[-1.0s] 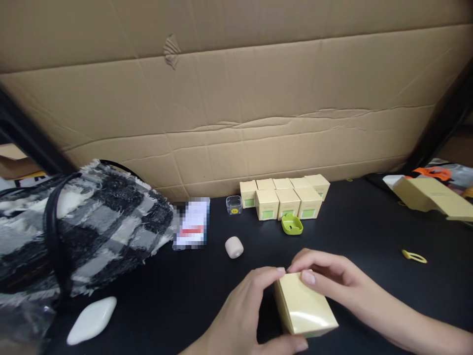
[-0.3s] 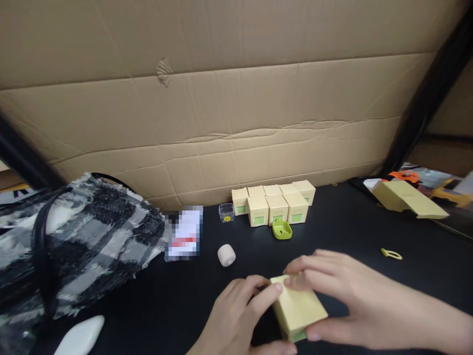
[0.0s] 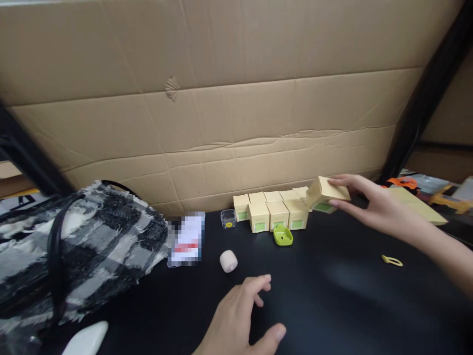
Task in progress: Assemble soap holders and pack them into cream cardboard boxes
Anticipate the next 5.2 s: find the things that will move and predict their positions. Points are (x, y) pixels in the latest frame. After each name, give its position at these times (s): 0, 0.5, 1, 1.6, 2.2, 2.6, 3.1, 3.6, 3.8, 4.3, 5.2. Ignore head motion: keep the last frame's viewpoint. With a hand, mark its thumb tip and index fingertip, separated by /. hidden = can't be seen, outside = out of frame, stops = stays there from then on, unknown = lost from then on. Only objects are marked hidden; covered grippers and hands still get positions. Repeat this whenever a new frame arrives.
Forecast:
cream cardboard box: (327, 194) (314, 210) stops
green soap holder base: (283, 236) (283, 236) (283, 236) (267, 302) (262, 286) (266, 276) (272, 283) (275, 292) (279, 289) (282, 306) (285, 307)
yellow-green plastic loop handle: (392, 260) (392, 260) hidden hidden hidden (279, 251) hidden hidden hidden hidden (284, 300)
left hand: (270, 326)/(271, 281) (264, 317)/(275, 292) (263, 316)/(276, 313) (267, 320)/(268, 280) (267, 308)/(263, 272) (264, 283)/(258, 261) (283, 299)/(272, 269) (281, 306)/(277, 276) (274, 298)/(272, 284) (286, 312)/(275, 316) (286, 337)/(274, 282)
right hand: (332, 200)/(326, 186) (315, 209)/(309, 196) (308, 226)/(298, 221) (329, 271)/(304, 252) unknown

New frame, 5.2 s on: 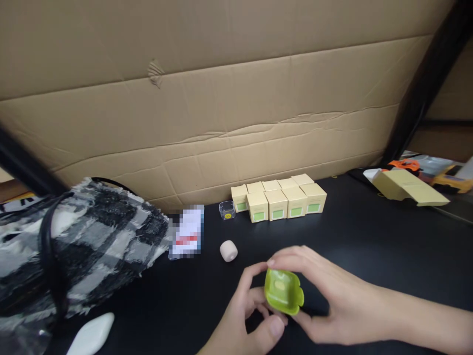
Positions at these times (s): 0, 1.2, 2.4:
green soap holder base: (283, 292) (273, 305) (285, 317)
pale pink roller: (228, 250) (277, 291) (289, 309)
left hand: (284, 321)/(273, 268) (269, 291)/(285, 282) (278, 303)/(289, 294)
right hand: (304, 305)/(268, 274) (285, 307)/(262, 285) (293, 319)/(270, 312)

